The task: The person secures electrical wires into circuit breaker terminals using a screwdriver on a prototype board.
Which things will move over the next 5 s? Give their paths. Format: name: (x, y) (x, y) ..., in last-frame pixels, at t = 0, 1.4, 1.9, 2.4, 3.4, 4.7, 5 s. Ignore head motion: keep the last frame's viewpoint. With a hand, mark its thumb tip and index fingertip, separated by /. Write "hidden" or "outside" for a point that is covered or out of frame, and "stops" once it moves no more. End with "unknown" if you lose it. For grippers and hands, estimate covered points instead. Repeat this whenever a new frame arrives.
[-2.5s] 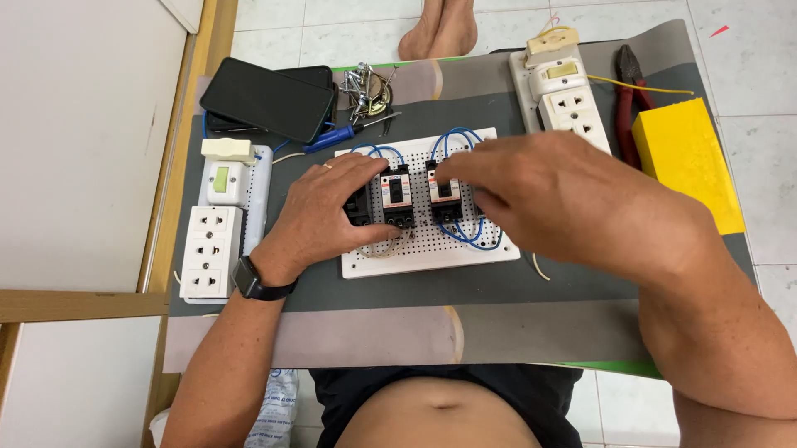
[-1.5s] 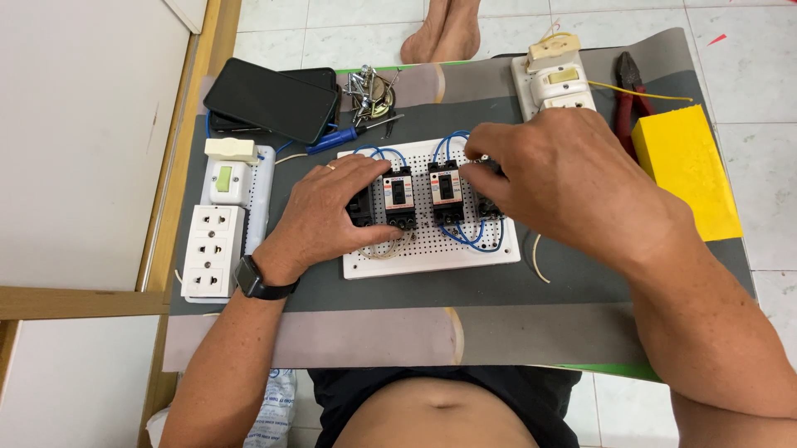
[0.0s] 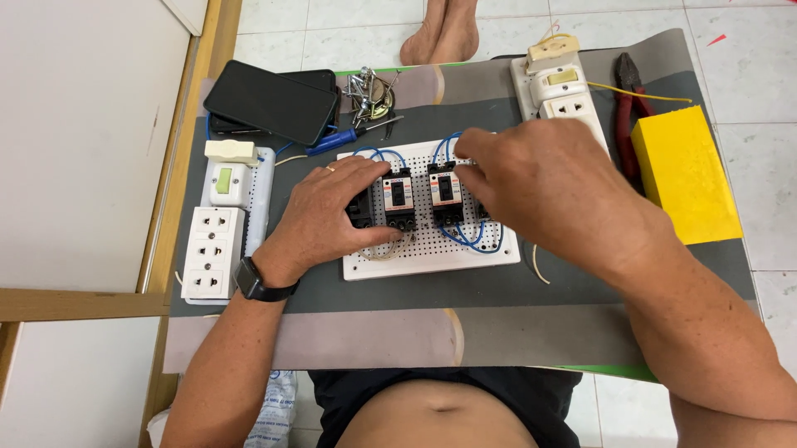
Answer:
right hand: (474, 164)/(491, 169) (498, 184)/(463, 152) (471, 176)/(456, 155) (486, 173)/(473, 151) (476, 194)/(457, 166) (504, 187)/(466, 160) (495, 173)/(478, 153)

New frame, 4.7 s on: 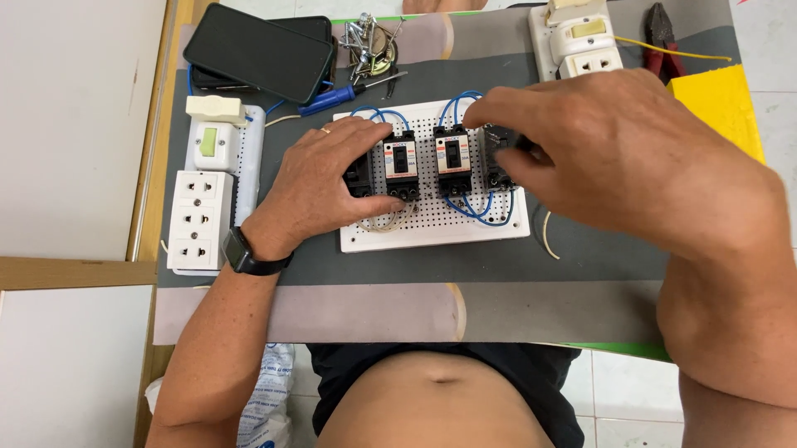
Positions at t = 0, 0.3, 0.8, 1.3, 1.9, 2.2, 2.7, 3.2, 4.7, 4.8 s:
right hand: (523, 150)/(481, 118) (513, 134)/(495, 110) (500, 141)/(495, 105) (499, 130)/(495, 107) (500, 164)/(475, 128) (517, 161)/(478, 133) (510, 166)/(467, 141) (490, 137)/(490, 123) (503, 144)/(474, 126) (506, 172)/(463, 151)

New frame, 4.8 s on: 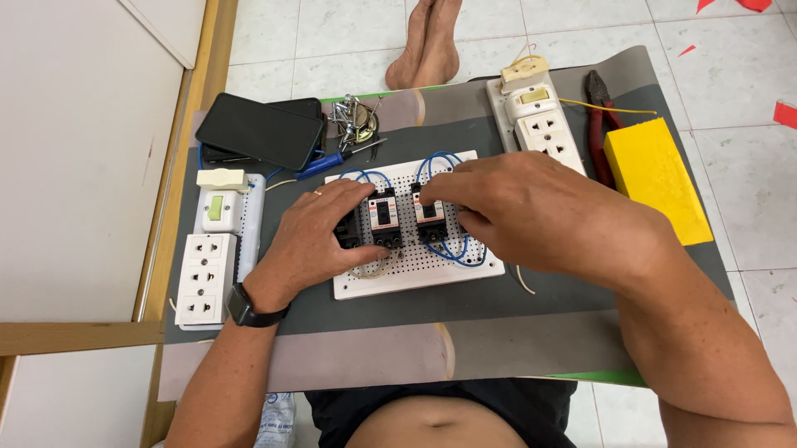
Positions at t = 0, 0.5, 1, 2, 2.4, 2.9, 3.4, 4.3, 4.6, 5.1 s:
right hand: (471, 222)/(434, 207) (458, 198)/(453, 184) (466, 197)/(448, 176) (458, 198)/(460, 188) (456, 193)/(456, 175) (483, 208)/(441, 169) (467, 200)/(460, 185) (473, 204)/(439, 172) (456, 201)/(446, 179) (478, 213)/(439, 186)

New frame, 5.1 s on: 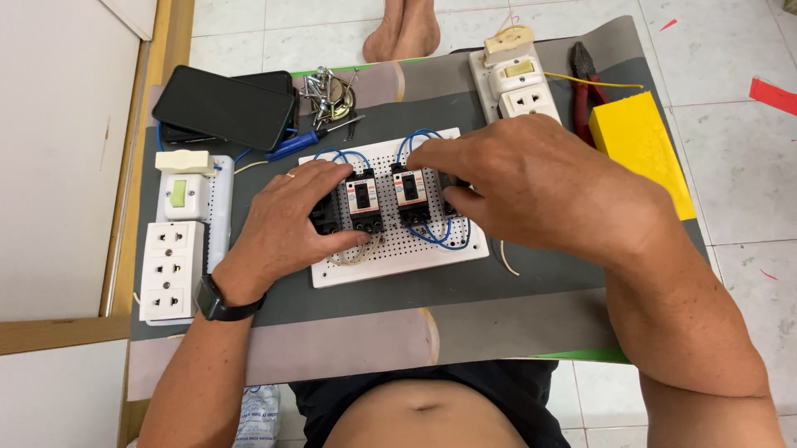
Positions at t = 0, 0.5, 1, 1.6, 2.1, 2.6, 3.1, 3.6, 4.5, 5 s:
right hand: (468, 193)/(426, 164) (453, 190)/(426, 171) (440, 196)/(424, 164) (452, 199)/(415, 184) (446, 180)/(443, 165) (454, 183)/(430, 168) (460, 203)/(420, 183) (449, 193)/(428, 182) (451, 179)/(438, 172) (466, 198)/(433, 178)

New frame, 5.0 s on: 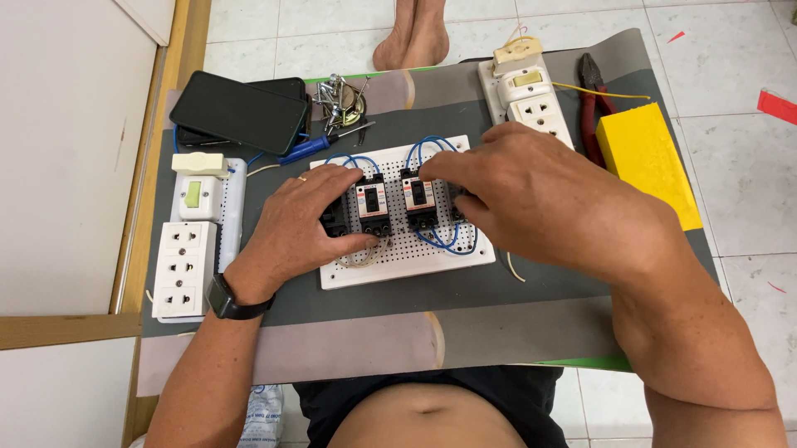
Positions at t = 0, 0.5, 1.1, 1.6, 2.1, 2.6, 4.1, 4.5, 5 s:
right hand: (474, 202)/(441, 182) (464, 186)/(435, 153) (455, 189)/(447, 159) (452, 181)/(456, 169) (462, 207)/(421, 182) (460, 198)/(434, 183) (463, 202)/(438, 184) (460, 205)/(431, 188) (453, 182)/(450, 162)

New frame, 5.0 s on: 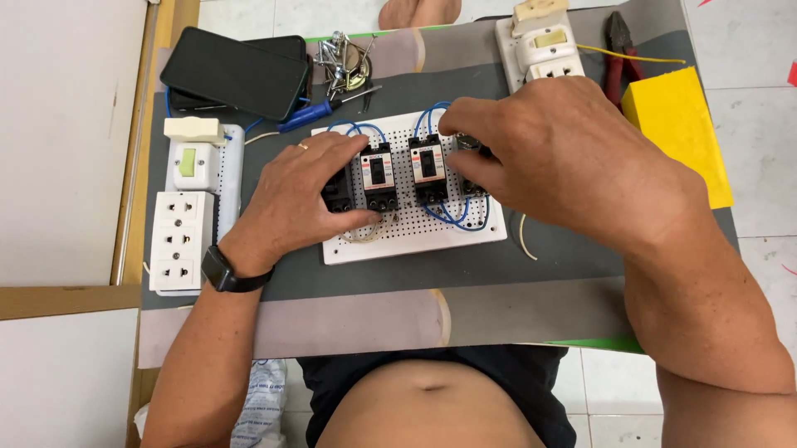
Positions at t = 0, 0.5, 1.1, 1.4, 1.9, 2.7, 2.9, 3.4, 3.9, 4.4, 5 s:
right hand: (465, 151)/(463, 129) (470, 177)/(422, 149) (453, 162)/(443, 111) (460, 178)/(427, 127) (463, 151)/(471, 148) (466, 155)/(457, 151) (467, 174)/(433, 148) (467, 155)/(476, 150) (480, 182)/(438, 153) (463, 153)/(474, 149) (480, 177)/(438, 146)

